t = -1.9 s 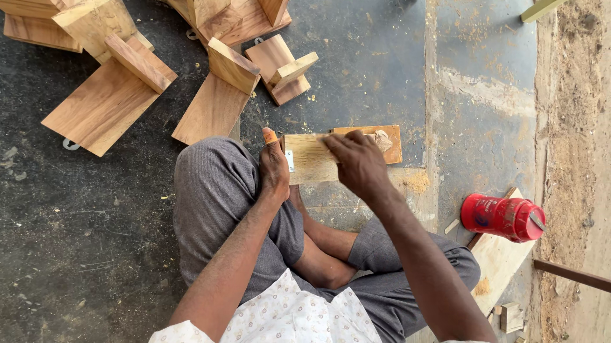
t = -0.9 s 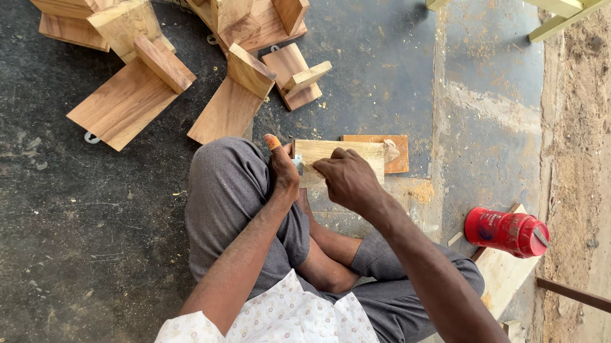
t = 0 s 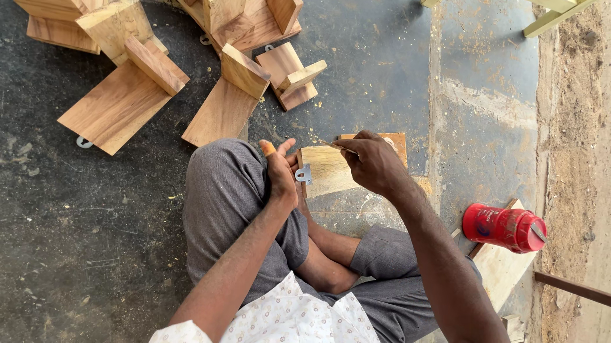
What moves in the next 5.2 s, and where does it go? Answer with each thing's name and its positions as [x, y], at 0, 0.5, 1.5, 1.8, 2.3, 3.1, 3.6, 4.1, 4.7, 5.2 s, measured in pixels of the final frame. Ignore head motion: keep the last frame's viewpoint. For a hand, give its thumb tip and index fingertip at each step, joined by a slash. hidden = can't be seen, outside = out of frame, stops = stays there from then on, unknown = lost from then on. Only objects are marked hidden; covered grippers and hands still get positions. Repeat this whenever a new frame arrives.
pale wooden shelf with metal hanger: [331, 170] [321, 170] [339, 168] [356, 164] [332, 166] [338, 169] [339, 161] [333, 166] [343, 169] [334, 160]
flat metal putty scraper: [342, 147] [310, 164] [380, 141] [301, 141] [358, 147] [345, 200] [324, 177] [351, 159] [426, 182] [391, 198]
left hand: [261, 143]/[295, 141] [265, 146]/[307, 152] [268, 139]/[309, 147] [259, 143]/[310, 144] [266, 139]/[312, 142] [285, 140]/[304, 157] [276, 137]/[307, 151] [274, 137]/[305, 149] [318, 164]/[316, 162] [313, 186]/[311, 162]
right hand: [343, 152]/[336, 144] [324, 171]/[313, 159] [380, 147]/[374, 156] [311, 145]/[310, 152] [356, 153]/[354, 161] [356, 195]/[346, 181] [342, 171]/[336, 175] [352, 163]/[346, 169] [432, 174]/[429, 169] [394, 192]/[388, 183]

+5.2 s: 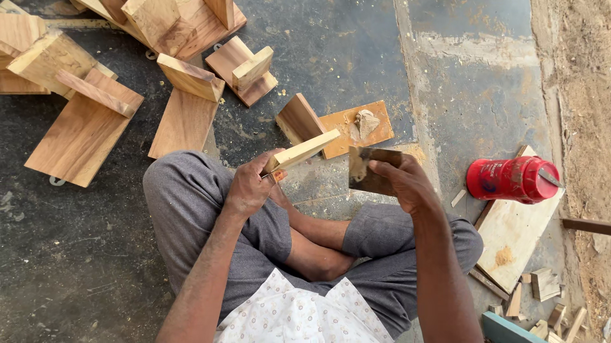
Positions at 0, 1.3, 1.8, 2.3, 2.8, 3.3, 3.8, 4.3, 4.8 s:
pale wooden shelf with metal hanger: [304, 143] [293, 126] [303, 143] [314, 168] [310, 171] [316, 158] [320, 161] [330, 164] [329, 157]
flat metal putty scraper: [373, 171] [285, 163] [399, 159] [395, 188] [381, 184] [364, 188] [345, 180] [317, 195] [325, 177]
left hand: [287, 174]/[281, 150] [281, 175]/[278, 163] [284, 177]/[282, 156] [271, 196]/[290, 179] [267, 187]/[281, 172] [296, 156]/[298, 116] [317, 130]/[318, 120] [330, 131]/[327, 125] [326, 128]/[326, 121]
right hand: [374, 163]/[368, 155] [294, 154]/[279, 146] [406, 149]/[400, 139] [405, 177]/[397, 166] [391, 176]/[382, 162] [371, 180]/[366, 174] [352, 187]/[348, 175] [324, 200]/[316, 183] [323, 188]/[319, 187]

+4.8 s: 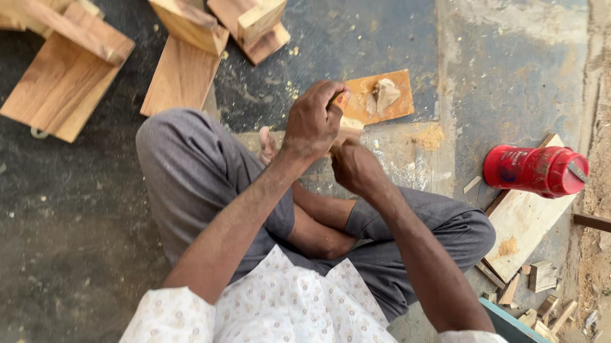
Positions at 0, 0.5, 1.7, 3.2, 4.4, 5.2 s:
pale wooden shelf with metal hanger: [344, 131] [339, 126] [343, 147] [288, 132] [290, 109] [288, 118]
flat metal putty scraper: [335, 152] hidden [355, 155] [295, 160] [316, 168] [331, 165]
left hand: [344, 98]/[344, 89] [342, 92]/[340, 88] [354, 100]/[354, 93] [235, 103]/[247, 102] [237, 115]/[232, 108] [272, 131]/[275, 129]
right hand: [331, 164]/[327, 162] [335, 157]/[330, 157] [364, 168]/[348, 164] [291, 161]/[294, 140] [333, 165]/[320, 145] [345, 157]/[334, 145]

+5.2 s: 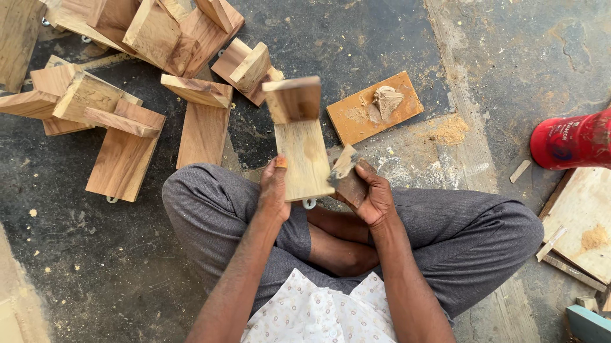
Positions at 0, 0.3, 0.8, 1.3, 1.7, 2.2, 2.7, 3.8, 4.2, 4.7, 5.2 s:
pale wooden shelf with metal hanger: [300, 141] [287, 124] [294, 131] [298, 137] [293, 131] [296, 134] [307, 137] [304, 155] [308, 151] [313, 152] [309, 154]
flat metal putty scraper: [348, 177] [392, 166] [397, 169] [376, 165] [360, 159] [388, 143] [370, 147] [365, 164] [328, 167] [357, 170] [308, 155]
left hand: [286, 157]/[292, 154] [302, 142]/[292, 133] [313, 139]/[308, 138] [317, 150]/[328, 150] [315, 163]/[301, 102] [325, 171]/[324, 111] [301, 166]/[319, 144] [266, 137]/[290, 153] [273, 129]/[297, 142] [277, 123]/[301, 139] [261, 128]/[297, 119]
right hand: [359, 167]/[348, 157] [404, 160]/[398, 146] [398, 167]/[404, 152] [387, 166]/[374, 143] [371, 159]/[360, 137] [383, 151]/[384, 136] [371, 160]/[360, 146] [392, 183]/[349, 157] [351, 182]/[317, 164] [368, 179]/[329, 172] [324, 158]/[298, 151]

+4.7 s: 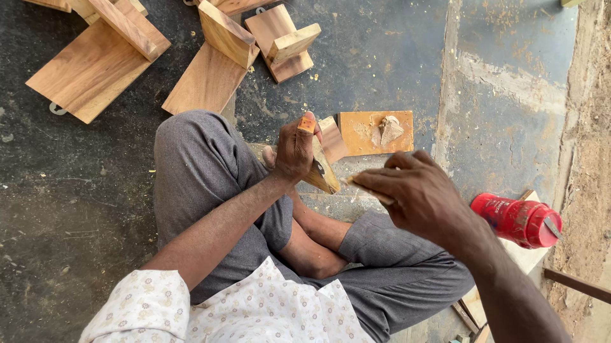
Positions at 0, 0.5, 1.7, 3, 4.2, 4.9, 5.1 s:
pale wooden shelf with metal hanger: [325, 157] [318, 157] [324, 158] [318, 155] [306, 151] [329, 135] [332, 131]
flat metal putty scraper: [370, 189] [331, 159] [343, 188] [344, 162] [338, 159] [404, 160] [404, 139]
left hand: [306, 118]/[314, 140] [288, 115]/[315, 121] [291, 112]/[317, 113] [292, 112]/[309, 112] [309, 174]/[292, 151] [329, 113]/[341, 100] [342, 109]/[348, 82]
right hand: [377, 200]/[344, 182] [344, 167]/[323, 151] [354, 191]/[345, 186] [359, 166]/[344, 172] [360, 156]/[337, 129] [419, 162]/[410, 130] [413, 139]/[405, 122]

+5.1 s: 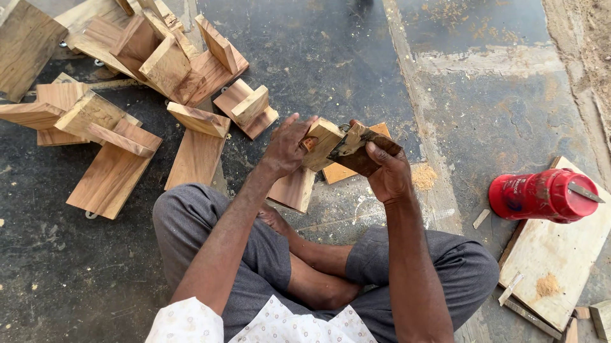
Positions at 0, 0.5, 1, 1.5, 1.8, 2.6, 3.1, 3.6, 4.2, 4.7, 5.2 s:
pale wooden shelf with metal hanger: [309, 160] [313, 147] [307, 176] stops
flat metal putty scraper: [365, 149] [375, 143] [382, 186] [337, 180] [328, 171] [347, 174] [328, 168] [312, 176] [300, 176] [290, 177] hidden
left hand: [310, 139]/[309, 115] [290, 176]/[287, 185] [281, 179]/[264, 167] [285, 179]/[265, 156] [287, 180]/[267, 156] [288, 176]/[268, 152] [288, 164]/[276, 150] [263, 165]/[268, 152] [260, 168]/[262, 154] stops
right hand: [370, 146]/[362, 132] [381, 140]/[375, 126] [380, 180]/[382, 171] [344, 191]/[330, 174] [342, 179]/[331, 171] [352, 179]/[338, 176] [347, 175]/[333, 173] [324, 183]/[310, 176] [315, 185]/[307, 188] [296, 186]/[298, 183] [300, 190]/[304, 194]

